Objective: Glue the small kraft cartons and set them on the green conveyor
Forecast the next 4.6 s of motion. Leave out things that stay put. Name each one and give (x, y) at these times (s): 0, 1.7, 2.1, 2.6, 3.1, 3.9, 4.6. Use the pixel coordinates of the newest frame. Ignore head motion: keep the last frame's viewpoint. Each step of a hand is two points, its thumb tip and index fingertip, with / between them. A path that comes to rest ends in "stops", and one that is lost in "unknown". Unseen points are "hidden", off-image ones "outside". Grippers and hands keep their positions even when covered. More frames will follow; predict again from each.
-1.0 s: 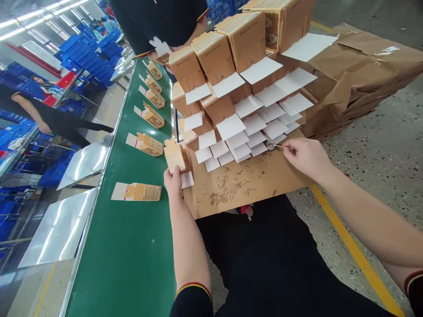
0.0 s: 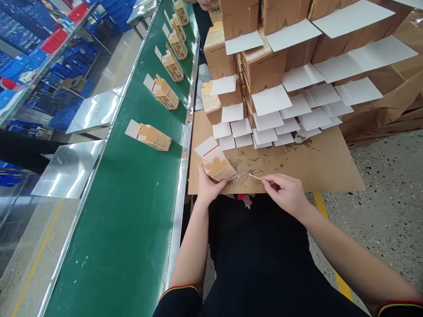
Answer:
thin glue stick: (256, 177) (293, 164) (303, 136) (234, 181) (260, 183) (278, 172) (309, 164)
small kraft carton: (217, 164) (167, 76) stops
small kraft carton: (211, 101) (204, 101) (200, 152) (207, 159) (217, 170) (143, 184) (161, 109)
left hand: (230, 176)/(213, 164) (200, 107)/(201, 112) (202, 165)/(200, 157) (217, 171)/(208, 163) (227, 185)/(214, 168) (164, 186)/(142, 188) (197, 98)/(198, 109)
right hand: (264, 180)/(258, 185) (305, 168)/(300, 171) (304, 134)/(313, 145) (241, 184)/(239, 192) (270, 186)/(265, 191) (287, 178)/(283, 180) (320, 170)/(314, 171)

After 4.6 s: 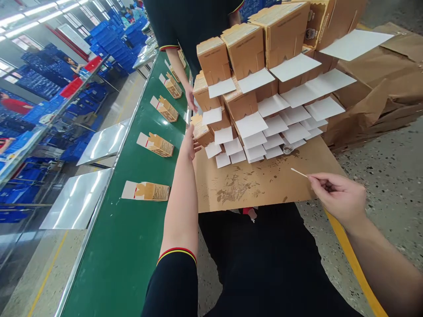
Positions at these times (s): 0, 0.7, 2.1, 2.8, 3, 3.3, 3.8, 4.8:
thin glue stick: (299, 173) (266, 174) (273, 185) (292, 181) (293, 180) (296, 151) (252, 194) (274, 191)
small kraft carton: (201, 131) (208, 175) (146, 205) (150, 189) stops
small kraft carton: hidden hidden (193, 103) (193, 103) (202, 131) (197, 156) (216, 178) (165, 199)
left hand: (192, 125)/(195, 133) (217, 184)/(208, 176) (168, 202)/(147, 203) (179, 139)/(179, 144) (195, 128)/(194, 134) (198, 167)/(197, 160) (229, 189)/(217, 179) (189, 195)/(170, 193)
right hand: (310, 178)/(305, 179) (275, 178)/(270, 181) (279, 187)/(279, 191) (298, 185)/(297, 186) (303, 185)/(299, 185) (303, 155)/(301, 160) (263, 194)/(259, 200) (283, 195)/(279, 198)

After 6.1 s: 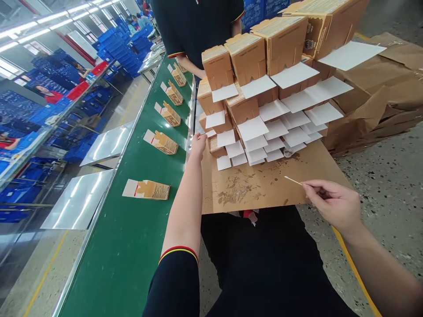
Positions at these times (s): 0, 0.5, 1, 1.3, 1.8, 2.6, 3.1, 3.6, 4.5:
thin glue stick: (293, 180) (291, 174) (290, 152) (282, 167) (238, 190) (258, 188) (264, 186) (296, 183) (275, 170)
small kraft carton: (215, 146) (215, 148) (214, 156) (203, 176) (211, 173) (197, 185) (150, 203) (171, 138) (171, 138)
small kraft carton: hidden hidden hidden hidden hidden hidden (191, 116) (191, 116) (206, 179)
left hand: (207, 133)/(201, 131) (211, 160)/(207, 158) (207, 164)/(207, 168) (209, 187)/(204, 178) (223, 182)/(212, 176) (211, 191)/(198, 184) (169, 203)/(150, 202) (156, 208)/(134, 206) (211, 185)/(203, 175)
right hand: (303, 186)/(299, 186) (300, 177)/(296, 178) (296, 153)/(297, 161) (286, 172)/(282, 175) (245, 192)/(242, 198) (267, 191)/(263, 195) (271, 188)/(269, 191) (303, 189)/(300, 189) (281, 174)/(276, 177)

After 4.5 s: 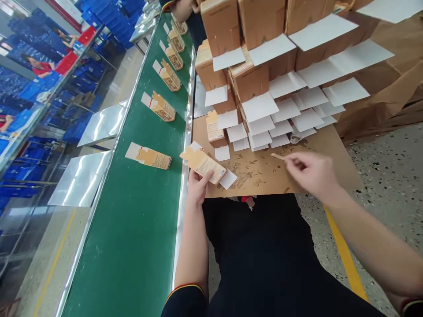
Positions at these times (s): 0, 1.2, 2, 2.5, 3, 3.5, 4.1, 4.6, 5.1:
thin glue stick: (278, 157) (264, 180) (298, 159) (296, 139) (231, 188) (252, 182) (258, 181) (279, 176) (289, 174)
small kraft carton: (204, 164) (182, 182) (146, 126) stops
small kraft carton: hidden (197, 79) (196, 138) (195, 162) (204, 168) (211, 178) (169, 192) (129, 187) (129, 187)
left hand: (210, 170)/(202, 160) (200, 183)/(185, 179) (183, 135)/(183, 138) (192, 167)/(187, 159) (218, 176)/(203, 164) (225, 188)/(214, 181) (194, 186)/(181, 183) (145, 194)/(123, 201) (193, 131)/(188, 135)
right hand: (284, 162)/(279, 164) (273, 183)/(269, 187) (308, 164)/(305, 164) (306, 143)/(302, 150) (238, 188)/(236, 196) (262, 185)/(258, 189) (264, 182)/(263, 187) (285, 178)/(283, 181) (296, 177)/(293, 179)

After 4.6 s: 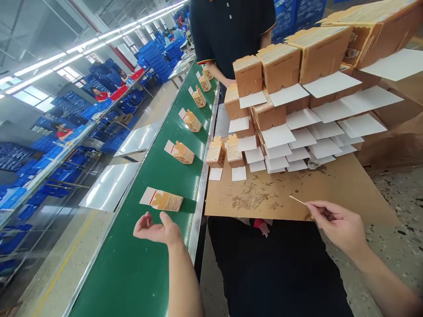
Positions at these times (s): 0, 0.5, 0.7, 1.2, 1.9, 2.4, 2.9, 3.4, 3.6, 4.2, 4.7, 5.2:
thin glue stick: (298, 201) (309, 199) (306, 200) (252, 213) (278, 203) (293, 198) (325, 194) (318, 164) (318, 164) (254, 204) (287, 201) (296, 196)
small kraft carton: (215, 152) (217, 153) (212, 170) (226, 190) (235, 192) (167, 206) (197, 145) stops
small kraft carton: hidden hidden hidden hidden hidden (217, 116) (217, 116) (214, 166) (211, 176) (227, 180) (238, 193) (167, 202)
left hand: (166, 203)/(146, 207) (213, 149)/(209, 152) (211, 170)/(207, 167) (231, 199)/(219, 186) (242, 201)/(227, 187) (174, 200)/(153, 203) (177, 180)/(170, 177) (213, 172)/(203, 165) (211, 183)/(208, 174) (234, 191)/(223, 181) (244, 205)/(235, 195) (186, 199)/(169, 198)
right hand: (305, 204)/(302, 206) (318, 203)/(314, 206) (314, 205)/(311, 209) (257, 215)/(254, 221) (287, 207)/(283, 211) (302, 202)/(299, 204) (333, 201)/(330, 201) (327, 168)/(327, 174) (325, 170)/(323, 175) (261, 206)/(257, 212) (295, 205)/(291, 210) (306, 201)/(302, 203)

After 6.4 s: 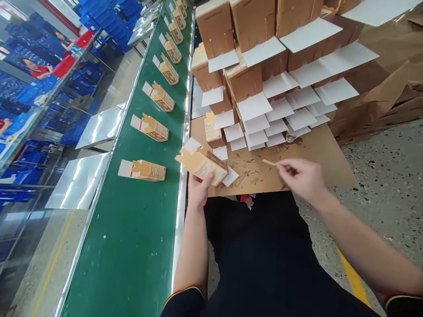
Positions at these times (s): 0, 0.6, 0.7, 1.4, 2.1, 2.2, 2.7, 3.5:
thin glue stick: (270, 163) (255, 175) (267, 171) (273, 168) (270, 168) (271, 167) (297, 146) (234, 180)
small kraft carton: (202, 165) (219, 169) (224, 173) (139, 191) (164, 154) (165, 146) stops
small kraft carton: (213, 130) (213, 130) (213, 130) (213, 130) (213, 130) (213, 130) (197, 157) (211, 159)
left hand: (209, 173)/(201, 163) (232, 179)/(215, 167) (235, 182)/(219, 170) (168, 185)/(144, 187) (187, 137)/(181, 134) (198, 127)/(195, 128) (203, 164)/(195, 153) (222, 170)/(210, 162)
right hand: (278, 167)/(272, 169) (264, 178)/(259, 183) (275, 175)/(270, 179) (282, 171)/(278, 174) (278, 170)/(276, 174) (279, 170)/(277, 174) (303, 151)/(301, 156) (239, 182)/(238, 189)

